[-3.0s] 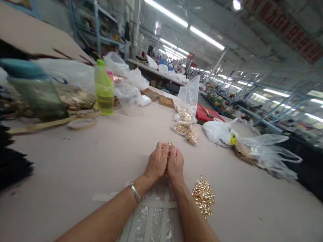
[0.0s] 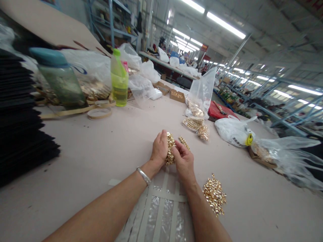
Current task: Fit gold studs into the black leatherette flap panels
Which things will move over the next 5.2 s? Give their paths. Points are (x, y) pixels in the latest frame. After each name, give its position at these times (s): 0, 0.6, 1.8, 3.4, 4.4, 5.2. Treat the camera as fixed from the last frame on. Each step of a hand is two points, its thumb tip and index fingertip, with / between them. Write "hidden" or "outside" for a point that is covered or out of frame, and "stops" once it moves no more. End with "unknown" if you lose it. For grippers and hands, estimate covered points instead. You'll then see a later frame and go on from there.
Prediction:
bunch of gold chain links: (170, 149) (169, 148) (176, 154) (166, 138) (183, 151) (180, 150)
left hand: (168, 130)/(169, 135) (167, 130)/(169, 135) (180, 141)/(178, 144) (167, 128)/(168, 128) (184, 139)/(187, 140) (178, 137)/(177, 141)
right hand: (172, 148)/(172, 142) (170, 149)/(172, 141) (182, 143)/(177, 149) unknown

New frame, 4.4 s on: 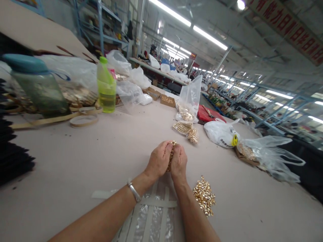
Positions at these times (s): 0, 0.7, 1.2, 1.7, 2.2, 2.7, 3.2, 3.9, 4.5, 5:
bunch of gold chain links: (171, 155) (169, 154) (167, 156) (164, 153) (167, 155) (169, 151) (168, 156) (171, 155) (172, 149) (169, 151)
short gold chain strip: hidden hidden (178, 156) (191, 148) (190, 155) stops
left hand: (172, 144)/(175, 144) (167, 142)/(167, 146) (162, 140)/(164, 145) (160, 138)/(163, 145) (165, 140)/(168, 144) (167, 142)/(168, 146) (166, 141)/(169, 146) (166, 142)/(167, 146) (181, 155)/(171, 144) (175, 149)/(171, 145)
right hand: (178, 145)/(171, 151) (178, 145)/(169, 147) (186, 146)/(177, 148) (192, 143)/(190, 145) (173, 142)/(169, 144) (173, 145)/(166, 151) (171, 145)/(167, 152) (179, 145)/(170, 150) (193, 145)/(185, 147) (198, 143)/(189, 147)

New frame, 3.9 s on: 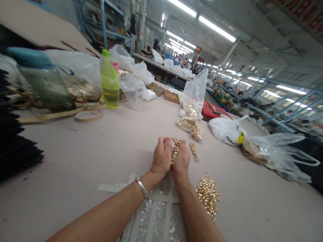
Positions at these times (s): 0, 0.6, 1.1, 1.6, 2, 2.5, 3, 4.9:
bunch of gold chain links: (175, 151) (176, 145) (173, 147) (172, 145) (169, 148) (167, 151) (167, 151) hidden
long gold chain strip: hidden (189, 146) (191, 149) (177, 145) (174, 136) (170, 136) (168, 120) (168, 125)
left hand: (170, 137)/(171, 141) (185, 151)/(175, 140) (179, 145)/(175, 140) (173, 134)/(174, 135) (173, 136)/(173, 134) (165, 132)/(166, 131) (157, 131)/(157, 131) unknown
right hand: (184, 140)/(174, 145) (197, 142)/(189, 143) (203, 140)/(193, 143) (169, 146)/(171, 142) (170, 135)/(172, 142) (162, 126)/(166, 134) (166, 122)/(169, 123) unknown

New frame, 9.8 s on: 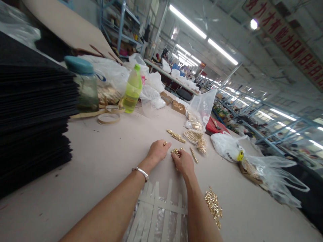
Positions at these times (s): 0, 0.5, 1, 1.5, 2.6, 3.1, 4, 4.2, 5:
bunch of gold chain links: (176, 153) (180, 157) (184, 158) (187, 156) (186, 155) (187, 153) (182, 157) (183, 155) (183, 154)
left hand: (171, 144)/(168, 143) (178, 150)/(176, 151) (178, 147)/(177, 150) (185, 161)/(182, 161) (184, 157)/(183, 159) (183, 155)/(182, 158) (180, 160)/(179, 163) (180, 159)/(178, 162) (181, 158)/(179, 161)
right hand: (173, 154)/(175, 155) (175, 155)/(174, 153) (188, 152)/(184, 148) (190, 148)/(190, 151) (190, 147)/(187, 153) (187, 156)/(187, 150) (182, 165)/(180, 153) (181, 160)/(182, 153) (183, 158)/(185, 151)

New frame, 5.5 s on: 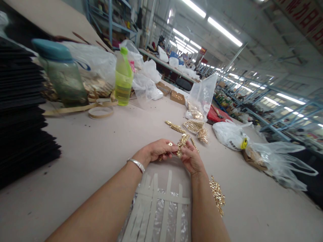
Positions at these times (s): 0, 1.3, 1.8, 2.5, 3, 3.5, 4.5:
bunch of gold chain links: (182, 145) (178, 148) (176, 147) (169, 145) (167, 145) (171, 145) (168, 135)
left hand: (179, 149)/(178, 152) (171, 130)/(174, 137) (165, 126)/(167, 128) (169, 129)/(169, 132) (170, 131)/(168, 132) (166, 127)/(165, 130) (162, 124)/(159, 124)
right hand: (181, 149)/(182, 141) (173, 150)/(177, 143) (170, 148)/(174, 143) (171, 131)/(168, 136) (172, 130)/(167, 136) (184, 130)/(180, 133) (184, 139)/(187, 135)

